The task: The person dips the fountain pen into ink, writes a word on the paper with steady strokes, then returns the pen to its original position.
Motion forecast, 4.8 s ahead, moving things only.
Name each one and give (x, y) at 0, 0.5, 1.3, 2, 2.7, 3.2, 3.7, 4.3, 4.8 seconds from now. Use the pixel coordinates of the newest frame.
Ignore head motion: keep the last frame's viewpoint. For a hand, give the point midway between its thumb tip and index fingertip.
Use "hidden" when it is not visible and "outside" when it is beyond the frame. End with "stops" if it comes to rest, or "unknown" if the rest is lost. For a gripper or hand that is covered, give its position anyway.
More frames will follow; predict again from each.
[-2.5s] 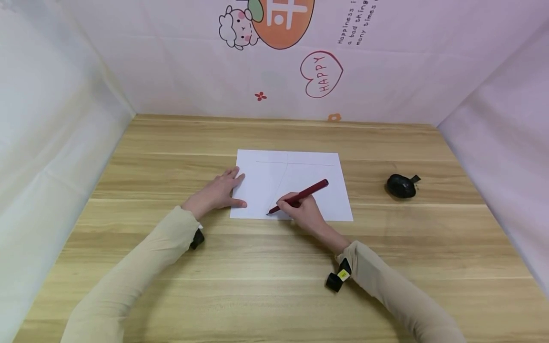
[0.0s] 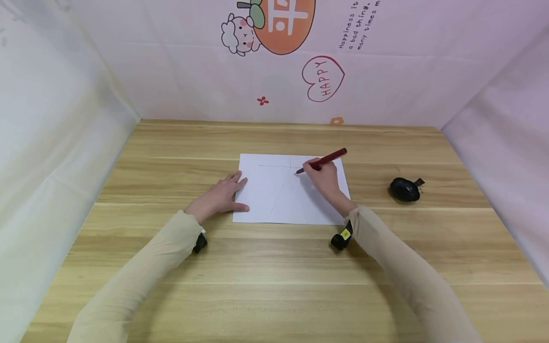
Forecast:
dark red fountain pen: (322, 162) (325, 166) (330, 174) (333, 178) (337, 182) (340, 184) (343, 186) (348, 189) (352, 191)
right hand: (310, 165) (313, 169) (318, 177) (320, 182) (322, 184) (325, 186) (328, 189) (332, 192) (335, 194)

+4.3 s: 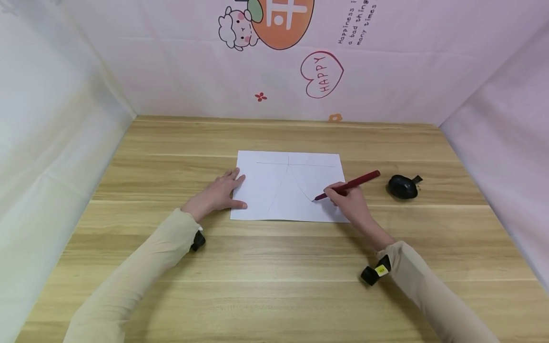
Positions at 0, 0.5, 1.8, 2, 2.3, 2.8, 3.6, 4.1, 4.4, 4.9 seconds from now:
dark red fountain pen: (347, 187) (350, 188) (360, 193) (360, 194) (361, 194) (365, 196) (369, 198) (370, 198) stops
right hand: (330, 190) (333, 192) (342, 198) (343, 199) (344, 199) (347, 201) (351, 203) (352, 205) stops

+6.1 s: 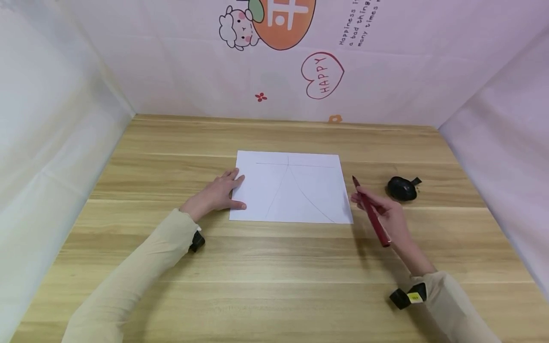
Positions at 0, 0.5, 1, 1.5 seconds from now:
right hand: (365, 197) (369, 196) (380, 191) unknown

